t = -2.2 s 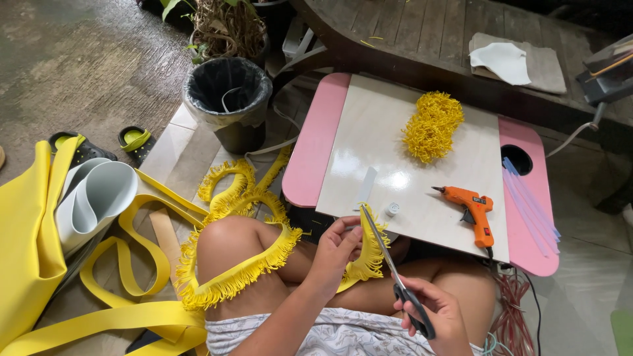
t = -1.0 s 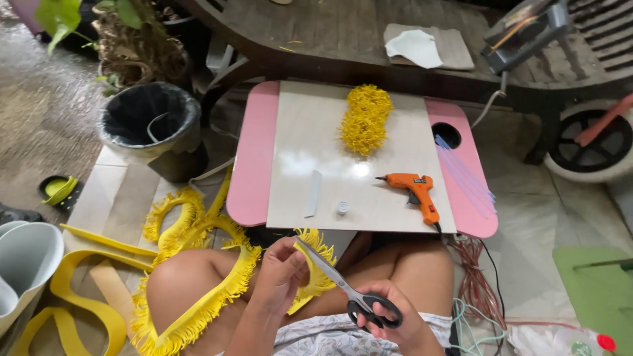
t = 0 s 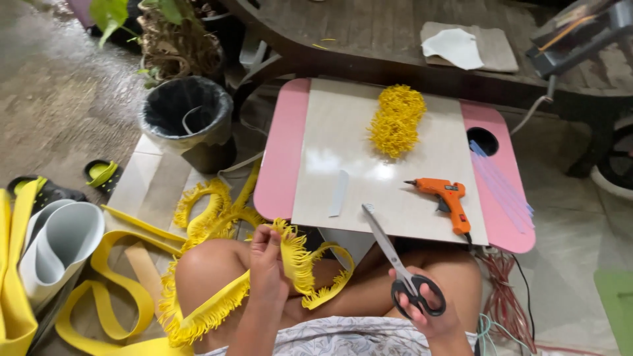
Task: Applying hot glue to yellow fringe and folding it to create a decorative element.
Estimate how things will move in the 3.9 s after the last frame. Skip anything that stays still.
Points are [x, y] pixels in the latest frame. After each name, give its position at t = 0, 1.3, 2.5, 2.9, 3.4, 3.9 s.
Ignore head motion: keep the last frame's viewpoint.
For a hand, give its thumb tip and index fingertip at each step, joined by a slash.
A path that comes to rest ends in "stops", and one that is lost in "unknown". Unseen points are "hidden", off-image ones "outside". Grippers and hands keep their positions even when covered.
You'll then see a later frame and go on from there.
black-handled scissors: [403, 271] [312, 177] stops
short yellow fringe strip: [309, 270] [296, 247] [294, 266] [304, 274] [356, 260] [399, 302]
left hand: [275, 233]/[273, 232] [257, 238]/[264, 228] [210, 241]/[225, 220] [210, 248]/[226, 227] [302, 276]/[315, 260] [336, 270]/[344, 261]
right hand: [425, 285]/[393, 272] [300, 267]/[291, 247] [374, 288]/[355, 262] [390, 283]/[376, 265] [463, 291]/[437, 275] [483, 271]/[473, 288]

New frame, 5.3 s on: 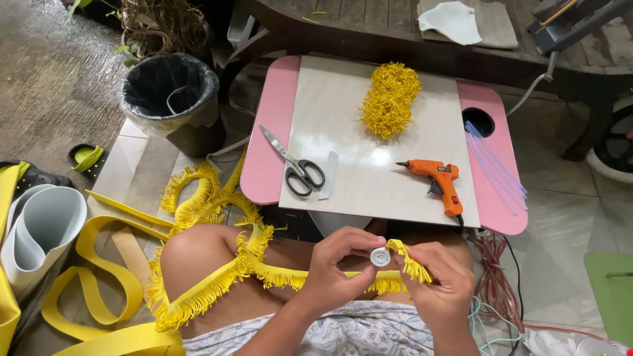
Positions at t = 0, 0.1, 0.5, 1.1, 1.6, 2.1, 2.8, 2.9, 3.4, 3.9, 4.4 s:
small white roll: [380, 257] [380, 257] [377, 258] [377, 255] [374, 249] [376, 247] [384, 243] [383, 242] [366, 239] stops
left hand: [375, 270]/[382, 243] [374, 269]/[381, 243] [372, 272]/[378, 245] [378, 270]/[373, 247] [378, 262]/[362, 248] [379, 256]/[366, 247] [375, 255]/[372, 243] [377, 259]/[369, 244] [366, 242]/[354, 246] [356, 231]/[345, 239] [363, 236]/[350, 244]
right hand: [400, 269]/[405, 254] [400, 272]/[404, 253] [395, 276]/[396, 252] [393, 264]/[394, 252] [392, 266]/[387, 250] [381, 261]/[387, 246] [391, 258]/[391, 238] [389, 257]/[394, 237] [378, 257]/[378, 231] [399, 232]/[378, 228] [382, 241]/[381, 235]

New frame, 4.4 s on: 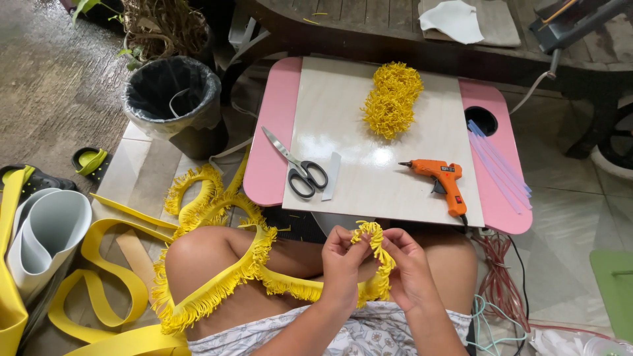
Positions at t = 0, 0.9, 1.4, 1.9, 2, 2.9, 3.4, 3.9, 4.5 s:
short yellow fringe strip: [375, 288] [379, 284] [377, 293] [378, 294] [378, 296] [383, 297] [385, 297] [385, 297] [363, 304]
small white roll: [367, 236] [385, 238] [385, 253] [382, 255] [381, 255] [373, 271] [375, 273] [373, 269] [337, 256]
left hand: [365, 238]/[352, 246] [376, 248]/[370, 244] [378, 263]/[375, 243] [382, 270]/[362, 255] [382, 269]/[363, 245] [392, 282]/[367, 261] [385, 280]/[368, 263] [389, 279]/[370, 262] [332, 256]/[338, 243]
right hand: [384, 242]/[383, 236] [388, 245]/[381, 232] [389, 255]/[381, 241] [391, 254]/[390, 248] [391, 253]/[388, 248] [384, 262]/[374, 258] [383, 264]/[376, 261] [383, 262]/[379, 258] [374, 256]/[359, 250]

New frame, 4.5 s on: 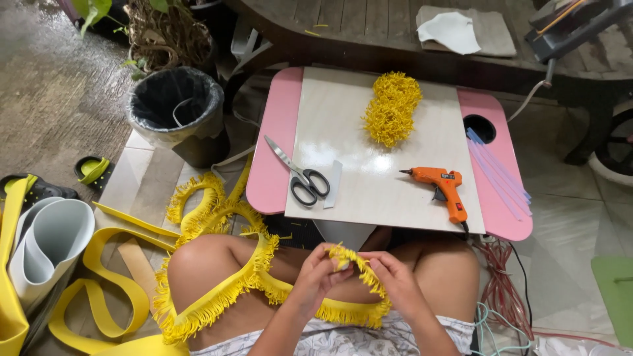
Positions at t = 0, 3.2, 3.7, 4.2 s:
short yellow fringe strip: [366, 311] hidden [373, 305] [372, 331]
right hand: [376, 262]/[361, 256] [357, 247]/[365, 238] [372, 284]/[358, 254] [381, 274]/[380, 263]

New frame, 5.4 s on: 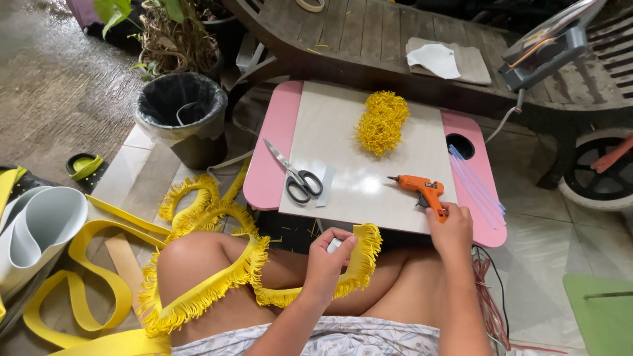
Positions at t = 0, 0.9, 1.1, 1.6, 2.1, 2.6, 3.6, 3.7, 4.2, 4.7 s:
short yellow fringe strip: [346, 281] [283, 282] stops
small white roll: [334, 246] [325, 246] [328, 233] [354, 243] [346, 236] [366, 253] [349, 251] [348, 250] stops
orange hot glue gun: [425, 190] [418, 206] [431, 221] [451, 252] [425, 249] [407, 240] [413, 255] [416, 255] [429, 266] [429, 268]
left hand: [355, 240]/[354, 239] [318, 242]/[326, 232] [319, 229]/[324, 218] [355, 254]/[340, 240] [331, 234]/[332, 226] [375, 280]/[366, 244] [355, 264]/[350, 239] [353, 262]/[348, 237] [354, 258]/[352, 232] [354, 259]/[351, 233]
right hand: [430, 211]/[441, 207] [390, 241]/[409, 214] [429, 243]/[427, 222] [447, 267]/[439, 240] [424, 267]/[417, 243] [372, 268]/[387, 250] [420, 261]/[398, 250] [422, 264]/[403, 251] [428, 278]/[425, 262] [425, 281]/[425, 262]

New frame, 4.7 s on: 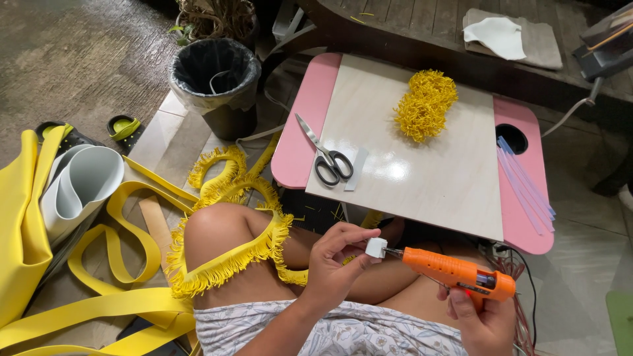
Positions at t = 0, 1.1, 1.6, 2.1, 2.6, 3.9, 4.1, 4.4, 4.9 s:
small white roll: [376, 247] [375, 246] [375, 245] [376, 247] [374, 245] [367, 237] [351, 231] [298, 219] [289, 219]
orange hot glue gun: [458, 274] [460, 271] [460, 272] [460, 274] [458, 275] [442, 276] [455, 230] [502, 177] [481, 173]
left hand: [378, 261]/[378, 232] [377, 261]/[375, 232] [374, 261]/[373, 232] [376, 261]/[376, 233] [374, 259]/[375, 234] [363, 248]/[367, 231] [349, 244]/[352, 226] [295, 229]/[296, 212] [286, 228]/[286, 214]
right hand: [454, 292]/[456, 271] [455, 288]/[456, 273] [456, 291]/[457, 274] [455, 292]/[457, 277] [453, 293]/[457, 275] [433, 291]/[446, 265] [448, 246]/[467, 233] [494, 189]/[509, 197] [478, 181]/[505, 178]

